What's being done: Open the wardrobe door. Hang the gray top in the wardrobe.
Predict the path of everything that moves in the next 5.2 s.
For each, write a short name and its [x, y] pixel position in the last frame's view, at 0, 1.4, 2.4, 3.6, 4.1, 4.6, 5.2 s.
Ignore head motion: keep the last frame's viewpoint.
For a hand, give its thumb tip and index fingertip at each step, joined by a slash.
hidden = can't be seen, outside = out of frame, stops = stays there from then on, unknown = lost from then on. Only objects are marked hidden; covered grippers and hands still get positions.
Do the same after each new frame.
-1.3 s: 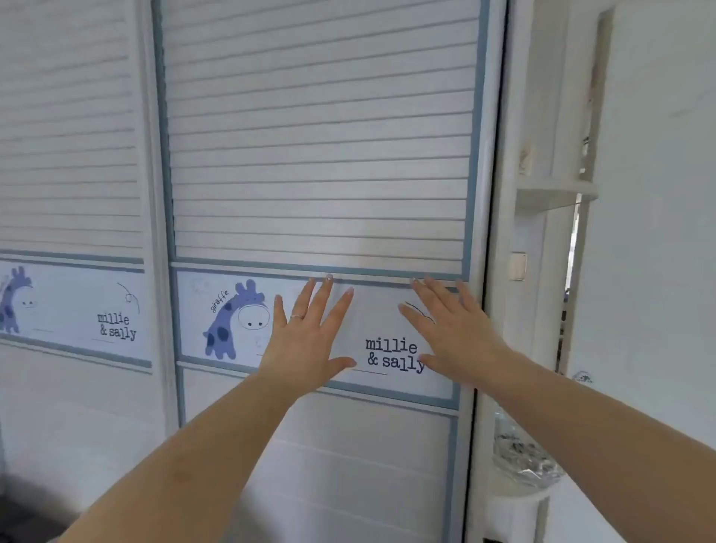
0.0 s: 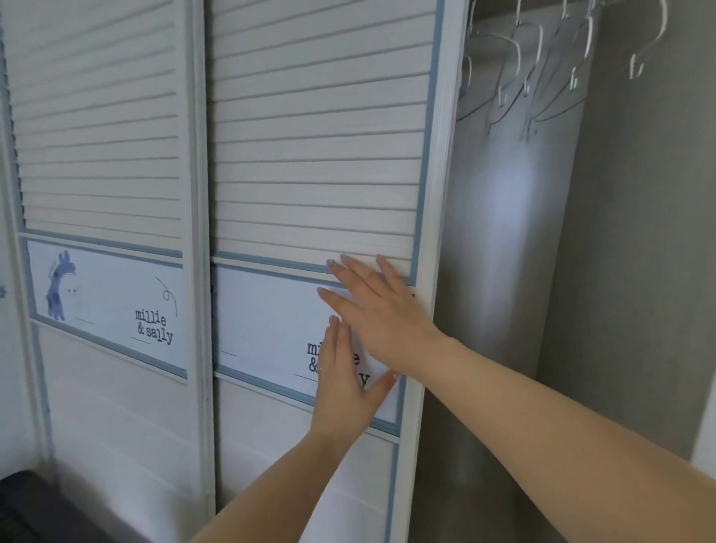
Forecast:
white louvered sliding wardrobe door: [324, 246] [235, 240] [220, 251] hidden hidden hidden hidden
left hand: [405, 362]/[356, 308] [247, 317]/[178, 279] [217, 308]/[165, 268] unknown
right hand: [356, 310]/[327, 283] [232, 279]/[234, 229] [210, 274]/[208, 232] unknown

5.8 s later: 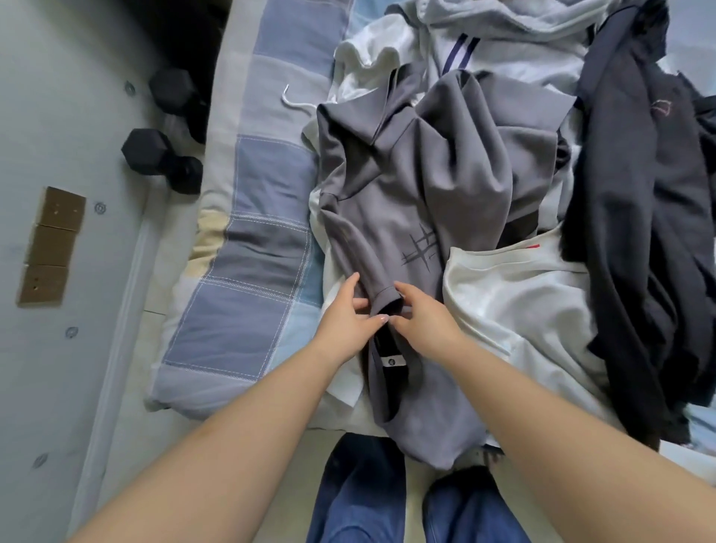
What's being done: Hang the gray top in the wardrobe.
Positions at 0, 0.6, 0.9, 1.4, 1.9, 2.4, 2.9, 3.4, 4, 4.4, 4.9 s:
gray long-sleeved top: [414, 235] [489, 313] hidden hidden hidden hidden hidden hidden hidden hidden hidden
left hand: [383, 318]/[356, 272] [548, 271]/[549, 249] unknown
right hand: [390, 318]/[393, 282] [515, 270]/[500, 250] unknown

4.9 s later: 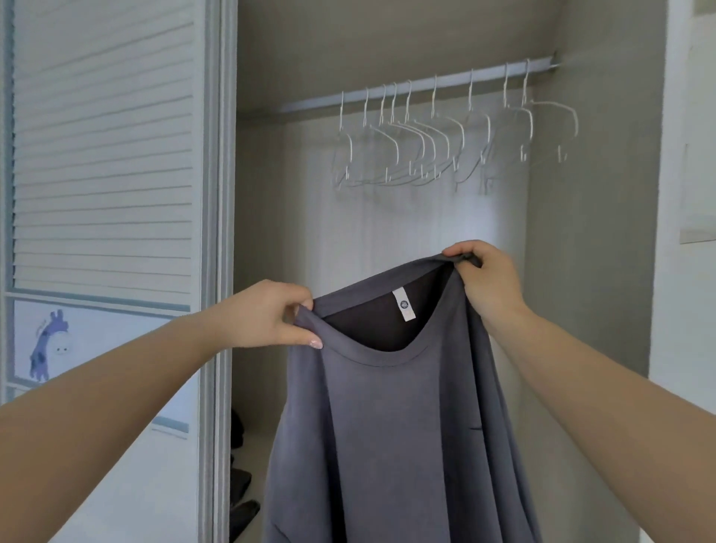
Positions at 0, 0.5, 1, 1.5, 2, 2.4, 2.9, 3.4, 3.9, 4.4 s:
gray long-sleeved top: [392, 414] [406, 330] [430, 291] [455, 278] [461, 264] [454, 263] [436, 267] [415, 330] [394, 459] outside
white wire hanger: [539, 129] [539, 129] [539, 129] [540, 129] [519, 132] [506, 133] [536, 113] [508, 207] [525, 264] [435, 302]
left hand: [328, 346]/[302, 328] [365, 245]/[363, 247] [391, 194]/[395, 196] [456, 179]/[456, 181] [453, 171]/[454, 174] [452, 178]/[453, 181] [442, 188]/[441, 192] [425, 252]/[423, 256] [428, 335]/[423, 333] [321, 385]/[328, 385]
right hand: [465, 268]/[443, 253] [472, 237]/[457, 228] [499, 217]/[489, 209] [556, 136]/[580, 132] [521, 122]/[509, 139] [520, 125]/[502, 129] [518, 129]/[507, 132] [484, 213]/[478, 218] [524, 279]/[506, 278] [553, 286]/[526, 309]

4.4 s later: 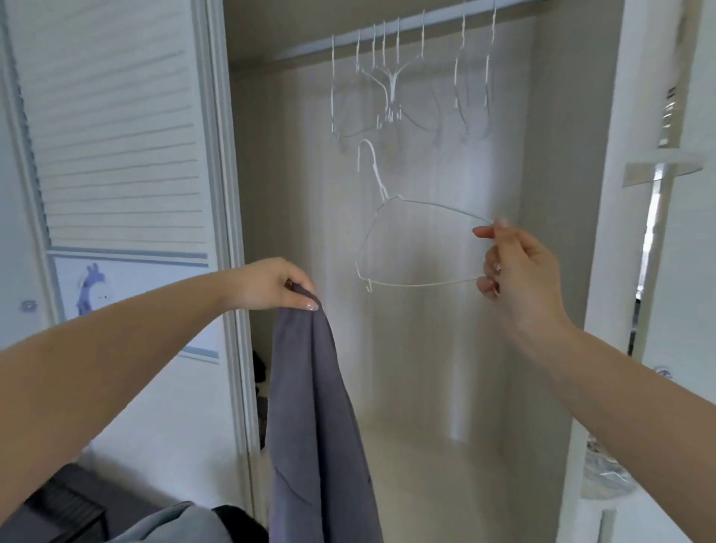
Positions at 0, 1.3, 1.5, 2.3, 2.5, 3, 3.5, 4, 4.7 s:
gray long-sleeved top: [315, 431] [287, 423] [297, 420] [303, 439] [317, 445] [345, 456] [373, 454] [390, 450] [372, 373]
white wire hanger: [414, 237] [358, 282] [357, 273] [310, 260] [323, 291] [342, 327] [408, 292] [406, 269] [354, 232]
left hand: [319, 307]/[324, 307] [306, 279]/[311, 277] [313, 270]/[317, 268] [270, 270]/[271, 232] [276, 295]/[285, 261] [340, 350]/[347, 324] [320, 308]/[326, 286] [311, 281]/[324, 279] [346, 239]/[354, 227]
right hand: [501, 214]/[477, 234] [466, 253]/[458, 252] [401, 339]/[404, 316] [372, 388]/[407, 389] [418, 373]/[438, 364] [435, 329]/[445, 326] [464, 340]/[471, 330] [465, 311]/[457, 271] [363, 254]/[355, 252]

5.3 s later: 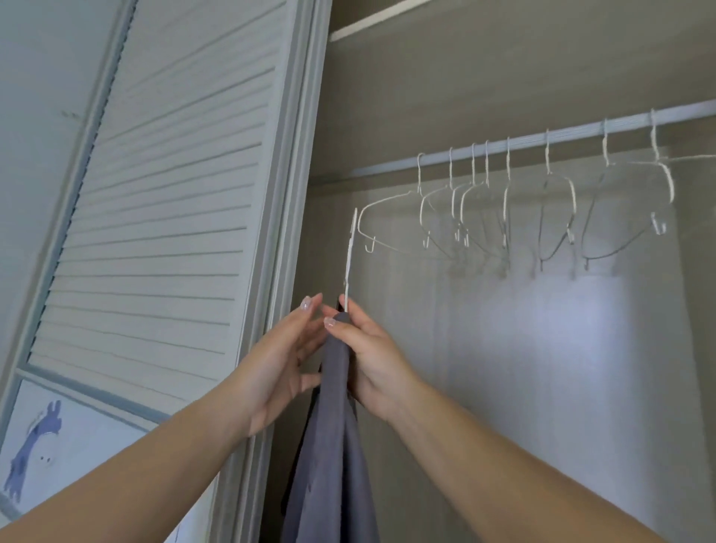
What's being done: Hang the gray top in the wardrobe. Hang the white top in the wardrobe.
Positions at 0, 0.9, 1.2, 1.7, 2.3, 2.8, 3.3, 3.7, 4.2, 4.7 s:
gray long-sleeved top: [332, 453] [338, 332] [365, 309] [380, 312] [360, 343] [428, 387] hidden hidden hidden hidden
white wire hanger: [347, 291] [367, 205] [390, 194] [396, 204] [396, 200] [396, 200] hidden hidden hidden hidden
left hand: [315, 304]/[334, 293] [341, 223]/[353, 208] [362, 220]/[374, 207] [378, 227]/[382, 211] [359, 255]/[361, 234] [301, 428]/[300, 392] unknown
right hand: [322, 322]/[334, 295] [336, 205]/[340, 212] [363, 196]/[371, 192] [370, 203]/[372, 211] [362, 232]/[373, 216] [324, 385]/[323, 346] unknown

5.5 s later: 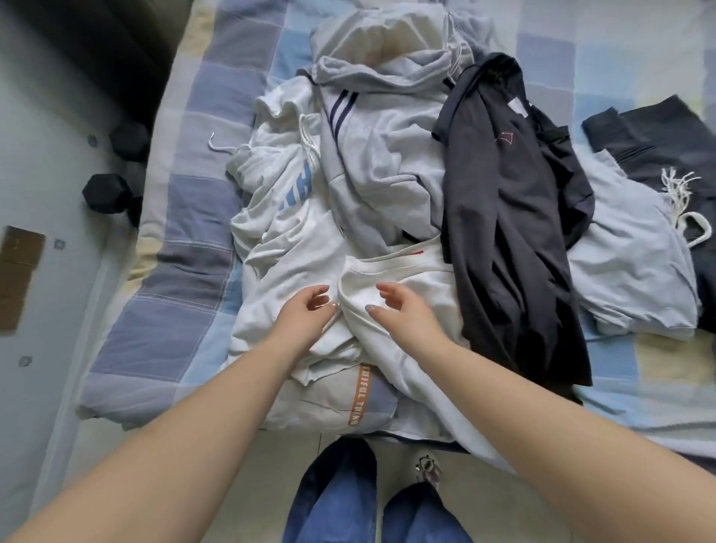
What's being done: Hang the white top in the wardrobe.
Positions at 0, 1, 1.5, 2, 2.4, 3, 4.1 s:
white sweatshirt: [408, 336] [419, 335] [424, 369] [390, 371] [493, 342] outside hidden
left hand: [336, 301]/[329, 285] [369, 267]/[379, 276] [385, 312]/[398, 325] unknown
right hand: [365, 307]/[375, 285] [355, 308]/[375, 263] [426, 319]/[417, 304] outside unknown

